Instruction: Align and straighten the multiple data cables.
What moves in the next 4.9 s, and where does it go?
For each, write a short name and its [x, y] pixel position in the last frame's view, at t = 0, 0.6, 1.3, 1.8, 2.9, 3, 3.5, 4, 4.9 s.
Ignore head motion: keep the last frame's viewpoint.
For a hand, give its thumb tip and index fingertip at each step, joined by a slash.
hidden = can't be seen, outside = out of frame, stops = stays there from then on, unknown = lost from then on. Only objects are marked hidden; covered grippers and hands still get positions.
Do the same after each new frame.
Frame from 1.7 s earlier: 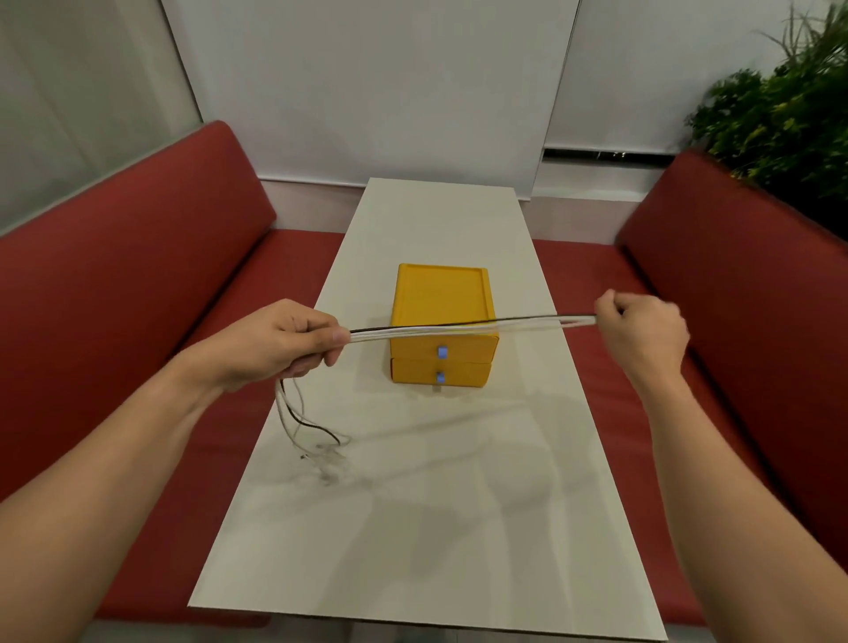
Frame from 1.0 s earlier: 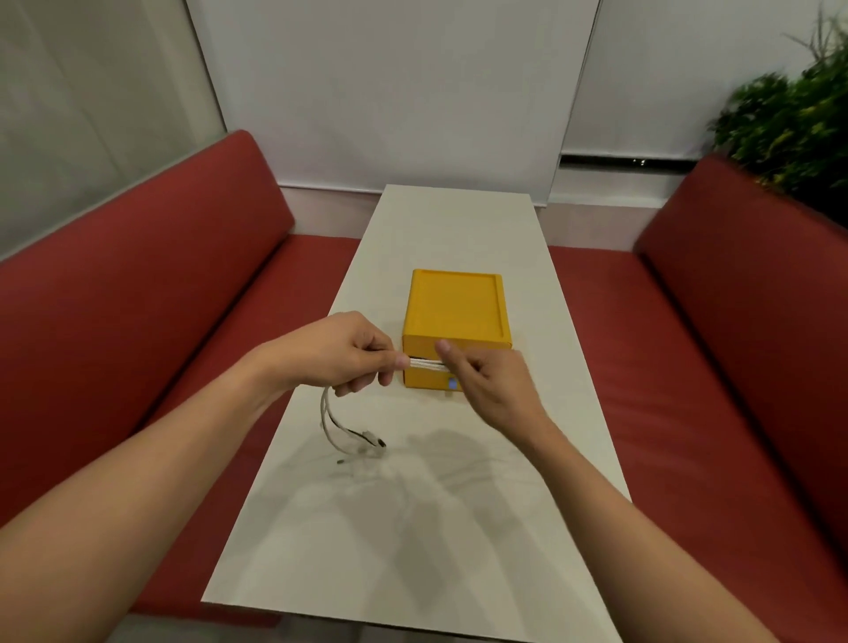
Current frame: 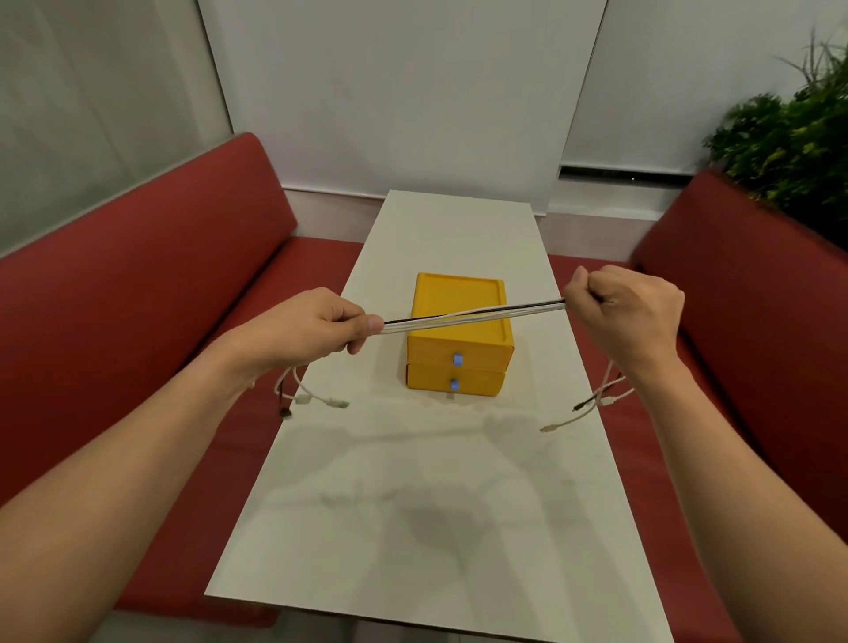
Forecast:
bundle of white and black data cables: [472, 317] [485, 336] [493, 366] [441, 356] [450, 346] [453, 347] [470, 320] [444, 362] [352, 399]
left hand: [383, 319]/[347, 353] [401, 348]/[368, 378] [428, 351]/[409, 376] [408, 358]/[385, 379] [362, 387]/[368, 396] [363, 386]/[360, 396] [323, 359]/[315, 376] [320, 388]/[308, 399] [337, 416]/[332, 416]
right hand: [593, 263]/[612, 306] [603, 287]/[619, 325] [502, 333]/[498, 331] [456, 349]/[460, 366] [487, 334]/[488, 339] [487, 336]/[491, 343] [542, 296]/[587, 318] [499, 349]/[513, 373] [359, 392]/[371, 401]

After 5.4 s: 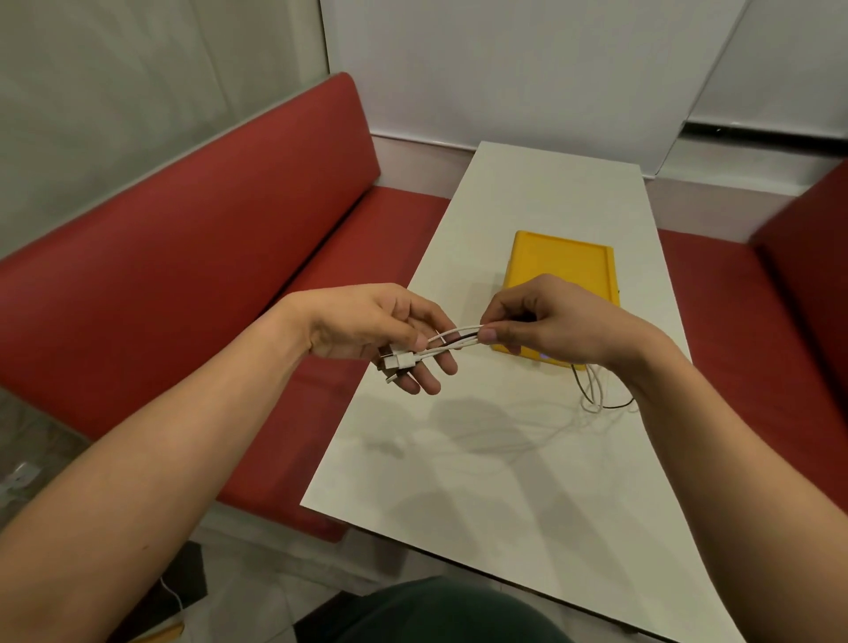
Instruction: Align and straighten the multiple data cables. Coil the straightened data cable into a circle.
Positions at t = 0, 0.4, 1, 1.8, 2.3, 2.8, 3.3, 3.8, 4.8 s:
bundle of white and black data cables: [464, 335] [454, 341] [488, 343] [528, 327] [523, 322] [489, 306] [454, 341] [474, 355] [515, 321]
left hand: [423, 343]/[451, 348] [441, 358]/[436, 364] [470, 344]/[476, 372] [527, 329]/[540, 363] [509, 331]/[514, 372] [490, 276]/[518, 285] [466, 275]/[479, 273] [487, 280]/[495, 262] [524, 288]/[561, 339]
right hand: [481, 331]/[488, 343] [466, 333]/[475, 345] [507, 335]/[504, 342] [540, 318]/[530, 318] [550, 307]/[522, 290] [484, 344]/[484, 295] [470, 385]/[479, 388] [486, 385]/[496, 401] [541, 292]/[529, 291]

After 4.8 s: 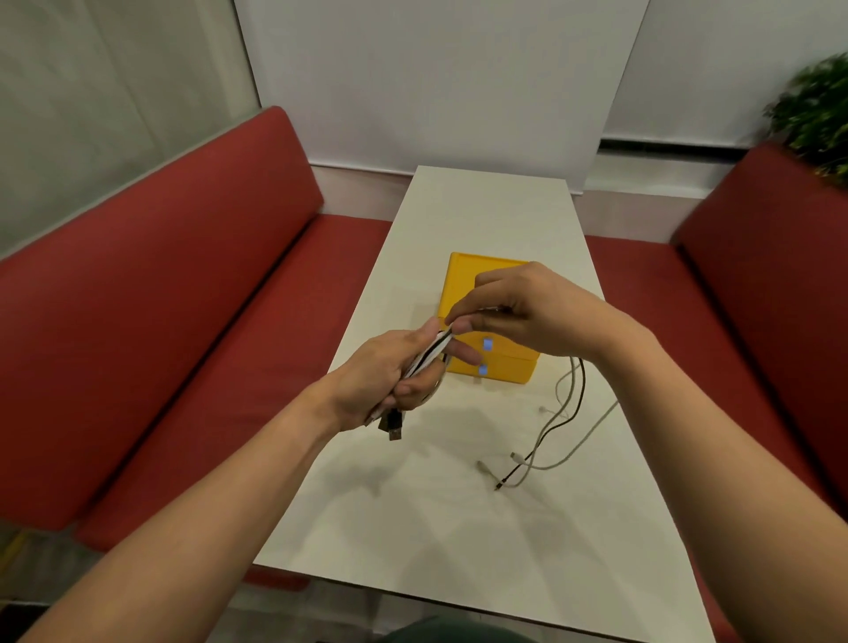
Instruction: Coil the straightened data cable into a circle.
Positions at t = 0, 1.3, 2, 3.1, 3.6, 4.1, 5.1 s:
bundle of white and black data cables: [435, 350] [452, 364] [445, 348] [418, 334] [432, 391] [444, 374] [455, 337]
left hand: [439, 318]/[480, 363] [433, 280]/[434, 329] [429, 291]/[472, 305] [433, 279]/[450, 284] [449, 356]/[448, 389] [445, 343]/[478, 393] [444, 285]/[445, 322]
right hand: [455, 321]/[446, 319] [453, 306]/[430, 292] [455, 309]/[429, 302] [447, 406]/[428, 389] [439, 388]/[437, 396] [478, 329]/[463, 322] [463, 329]/[449, 325]

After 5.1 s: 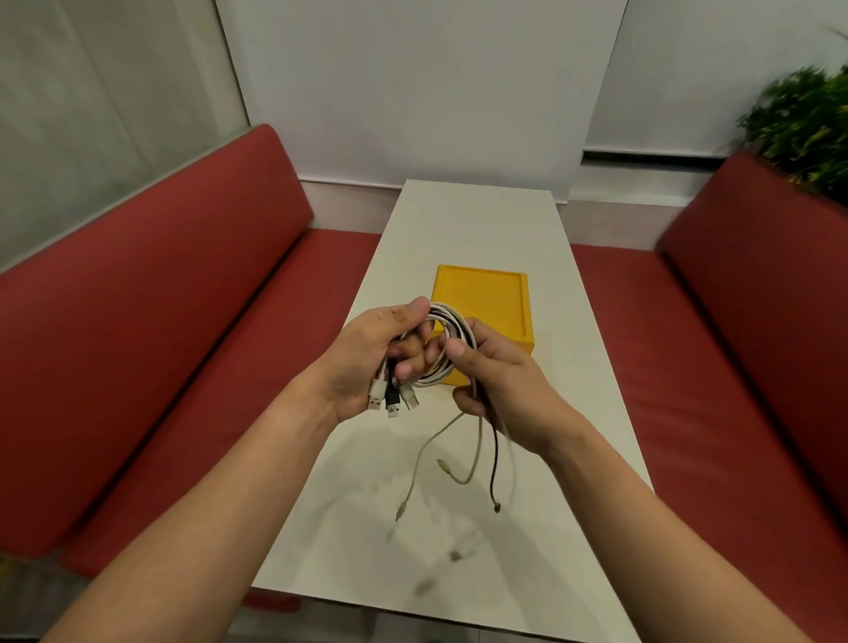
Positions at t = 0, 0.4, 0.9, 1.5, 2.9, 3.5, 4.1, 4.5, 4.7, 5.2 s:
bundle of white and black data cables: [437, 350] [438, 350] [434, 343] [433, 340] [401, 339] [387, 333] [430, 394] [438, 415] [435, 424] [414, 424]
left hand: [426, 299]/[427, 335] [425, 305]/[433, 338] [420, 298]/[433, 328] [417, 299]/[431, 328] [383, 293]/[401, 317] [366, 302]/[389, 310] [427, 365]/[436, 392] [444, 379]/[452, 412] [454, 391]/[450, 425] [435, 388]/[433, 421]
right hand: [445, 341]/[431, 338] [455, 324]/[437, 342] [449, 303]/[438, 332] [440, 310]/[434, 337] [473, 361]/[465, 370] [447, 398]/[421, 367] [437, 374]/[433, 372] [467, 380]/[460, 386] [487, 395]/[469, 411] [442, 410]/[444, 402]

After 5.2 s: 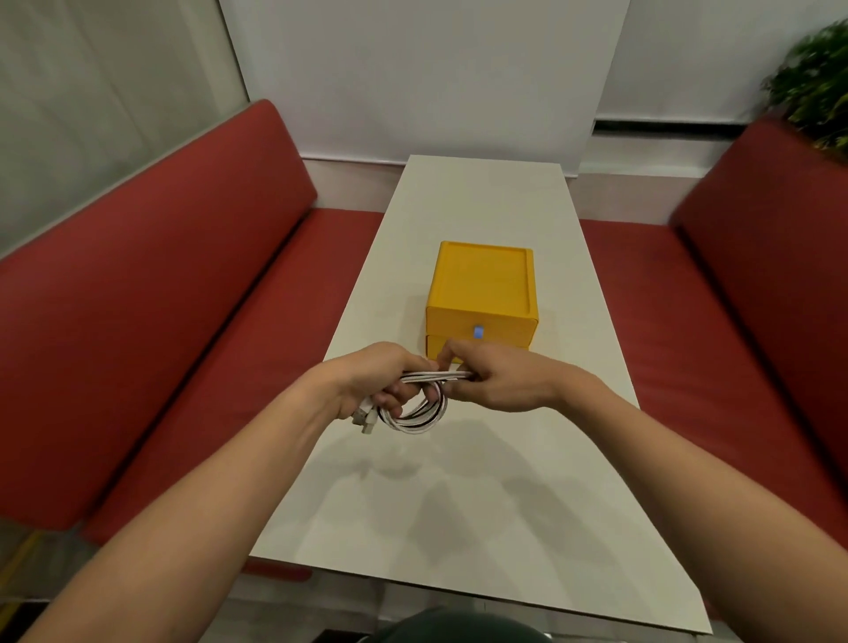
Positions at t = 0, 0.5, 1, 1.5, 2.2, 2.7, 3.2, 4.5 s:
bundle of white and black data cables: [413, 400] [415, 360] [430, 344] [442, 341] [445, 327] [446, 330] [435, 326] [440, 298]
left hand: [435, 365]/[433, 398] [429, 321]/[417, 352] [432, 299]/[430, 320] [435, 307]/[452, 321] [444, 302]/[453, 311] [438, 300]/[444, 294] [429, 295]/[437, 308] [430, 266]/[442, 265]
right hand: [441, 386]/[444, 378] [421, 354]/[423, 351] [436, 315]/[430, 322] [449, 305]/[450, 334] [460, 300]/[451, 319] [454, 302]/[451, 326] [470, 306]/[448, 302] [466, 282]/[446, 279]

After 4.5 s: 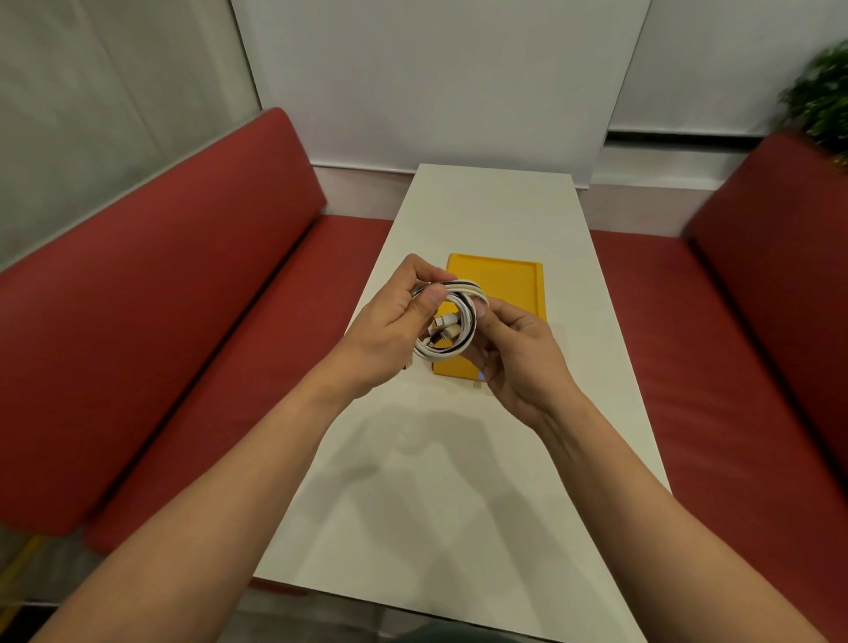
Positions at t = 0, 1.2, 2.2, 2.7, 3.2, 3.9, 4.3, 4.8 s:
bundle of white and black data cables: [448, 320] [454, 326] [441, 321] [448, 320] [449, 326] [467, 327] [473, 326] [470, 335]
left hand: [438, 286]/[451, 286] [449, 290]/[458, 294] [436, 283]/[444, 287] [439, 282]/[445, 284] [450, 290]/[453, 295] [423, 309]/[425, 303] [446, 325]/[442, 325] [441, 353]/[452, 344]
right hand: [475, 304]/[454, 300] [486, 331]/[461, 318] [459, 356]/[450, 293] [457, 304]/[448, 311] [466, 296]/[452, 301] [485, 299]/[473, 309] [494, 295]/[481, 305] [493, 303]/[480, 314]

